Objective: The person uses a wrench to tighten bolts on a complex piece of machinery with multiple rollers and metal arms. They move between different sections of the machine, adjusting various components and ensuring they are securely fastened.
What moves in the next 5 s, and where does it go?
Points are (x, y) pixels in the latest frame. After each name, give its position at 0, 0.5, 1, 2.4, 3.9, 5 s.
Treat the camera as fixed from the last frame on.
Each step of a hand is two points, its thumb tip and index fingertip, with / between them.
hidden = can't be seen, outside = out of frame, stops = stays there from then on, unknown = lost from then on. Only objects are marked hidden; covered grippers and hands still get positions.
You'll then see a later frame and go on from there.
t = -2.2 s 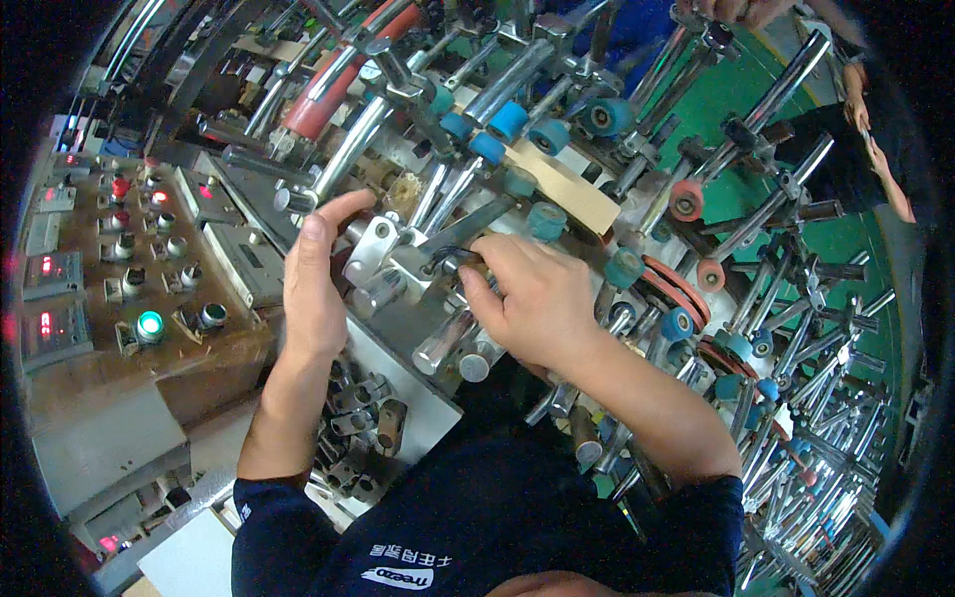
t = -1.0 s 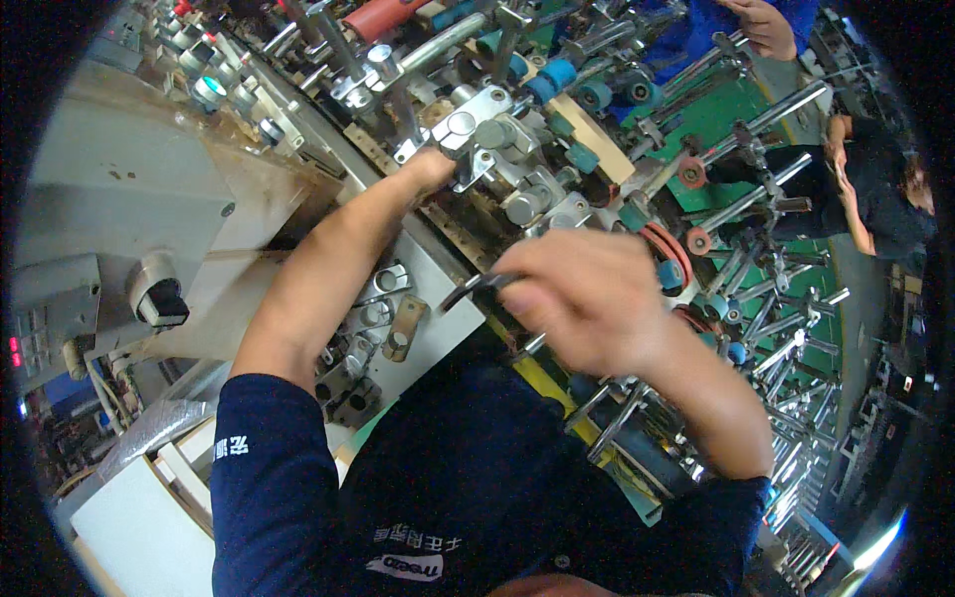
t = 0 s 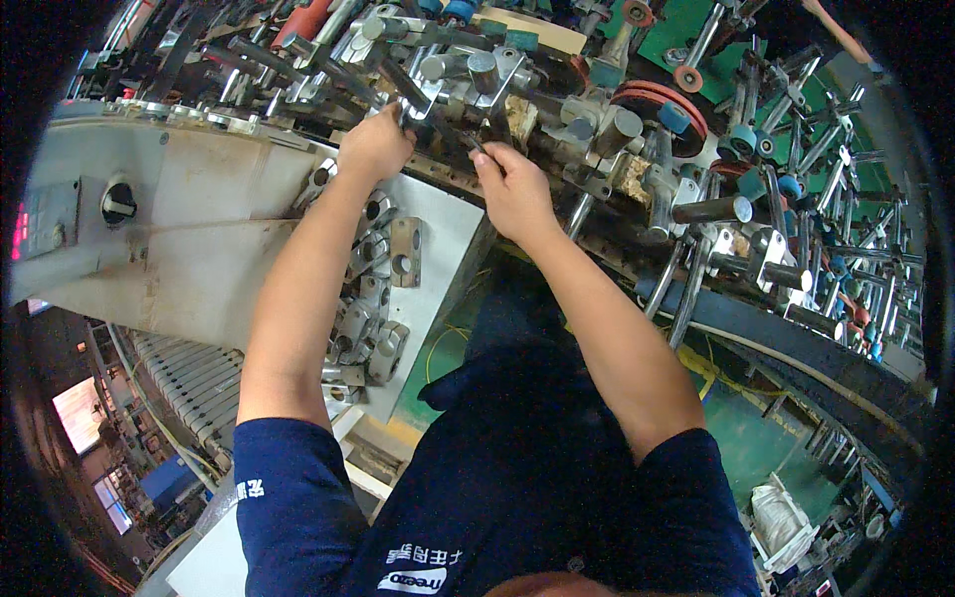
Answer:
L-shaped hex key: (469, 143) (463, 130) (440, 135) (436, 138) hidden hidden
left hand: (409, 133)/(395, 108) (395, 138)/(395, 114) (398, 136)/(394, 111) (399, 141)/(393, 114) (449, 141)/(427, 96) (421, 151)/(419, 136)
right hand: (476, 157)/(478, 155) (459, 148)/(455, 147) (445, 146)/(436, 147) (441, 152)/(440, 152) (469, 150)/(458, 153) (453, 123)/(456, 120)

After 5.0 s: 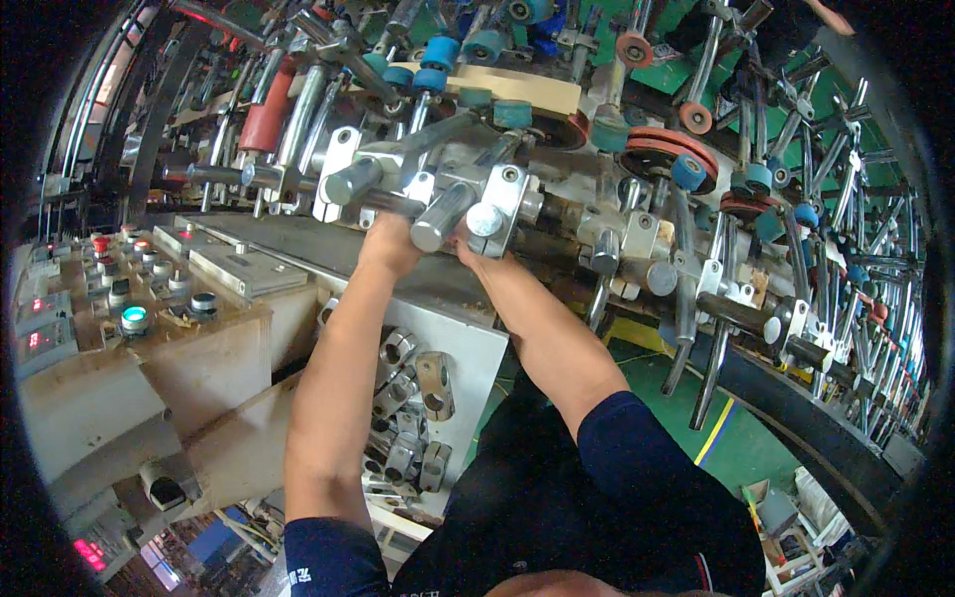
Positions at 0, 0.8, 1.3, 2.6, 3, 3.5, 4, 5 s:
L-shaped hex key: hidden hidden hidden (455, 211) (464, 237) (475, 269) (485, 250) (498, 298)
steel roller arm rod: hidden (397, 225) (398, 232) (405, 224) (401, 231) (395, 229) (394, 229) (410, 200)
left hand: (422, 235)/(417, 217) (391, 195)/(391, 196) (403, 175)/(412, 190) (413, 157)/(425, 175) (411, 165)/(418, 181) (403, 161)/(409, 176) (403, 161)/(411, 174) (419, 172)/(419, 183)
right hand: (451, 202)/(453, 195) (450, 181)/(456, 173) (467, 197)/(449, 211) (429, 211)/(436, 220) (426, 222)/(433, 232) (469, 280)/(453, 253) (465, 257)/(460, 252) (526, 342)/(508, 306)

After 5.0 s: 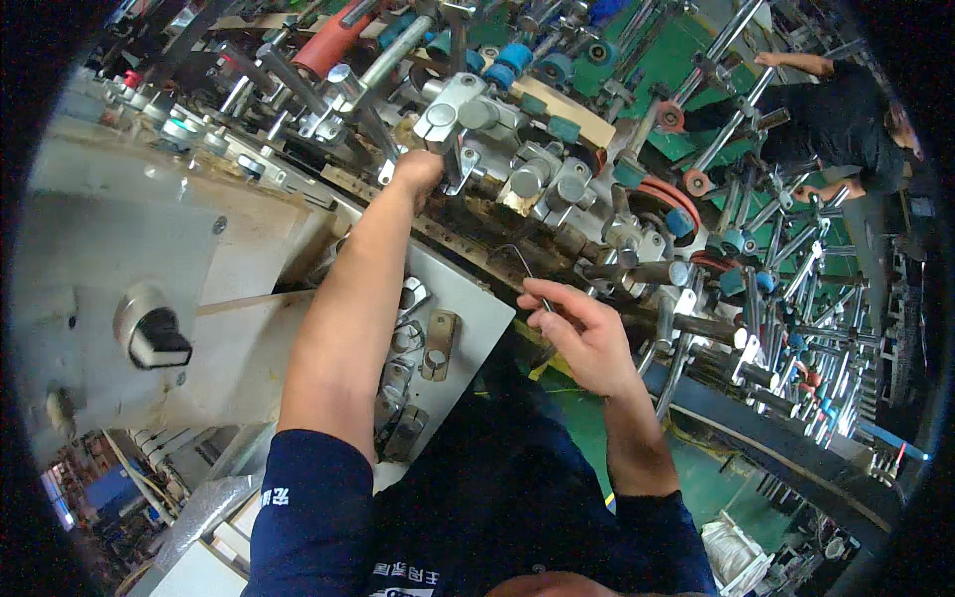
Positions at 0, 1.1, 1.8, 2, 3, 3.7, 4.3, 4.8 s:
L-shaped hex key: (527, 272) (604, 135) (522, 281) (504, 225) hidden hidden hidden hidden
left hand: (457, 150)/(447, 162) (446, 161)/(448, 166) (454, 158)/(455, 166) (459, 156)/(459, 166) (479, 140)/(458, 157) (474, 137)/(463, 152) (485, 138)/(469, 166) (480, 140)/(469, 154)
right hand: (542, 316)/(532, 281) (627, 143)/(617, 127) (544, 297)/(541, 267) (501, 237)/(503, 210) (490, 209)/(498, 175) (486, 202)/(489, 162) (484, 180)/(490, 152) (489, 184)/(489, 146)

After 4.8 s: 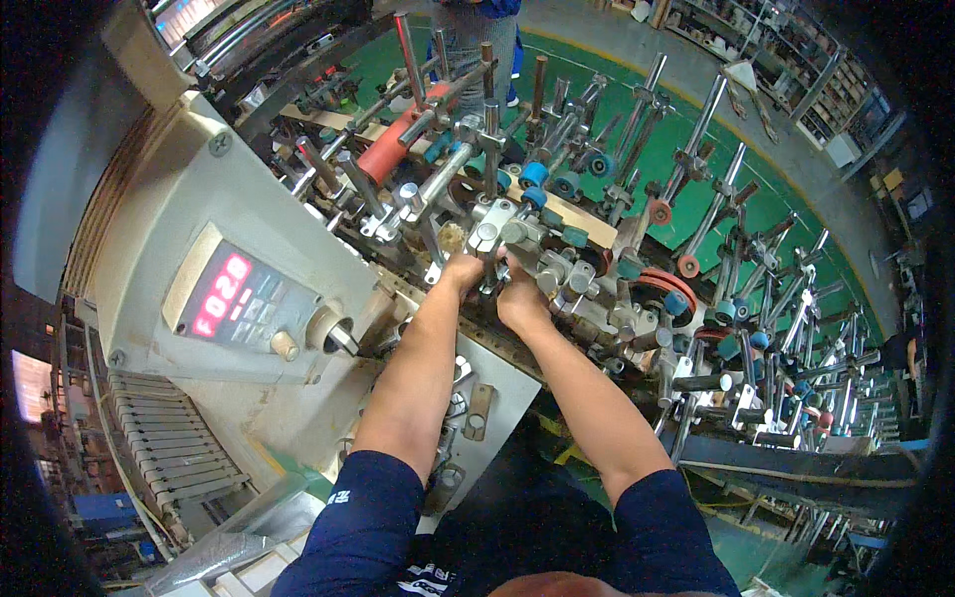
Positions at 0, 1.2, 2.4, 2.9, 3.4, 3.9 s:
steel roller arm rod: (477, 275) (462, 277) (477, 273) (455, 280) (458, 282) (464, 278)
left hand: (498, 248)/(489, 260) (483, 243)/(480, 263) (479, 248)/(471, 263) (467, 248)/(461, 271) (475, 249)/(464, 265) (481, 246)/(468, 259)
right hand: (507, 286)/(506, 253) (502, 283)/(506, 292) (509, 298)/(519, 286) (495, 301)/(504, 295) (498, 306)/(511, 301) (496, 288)/(501, 290)

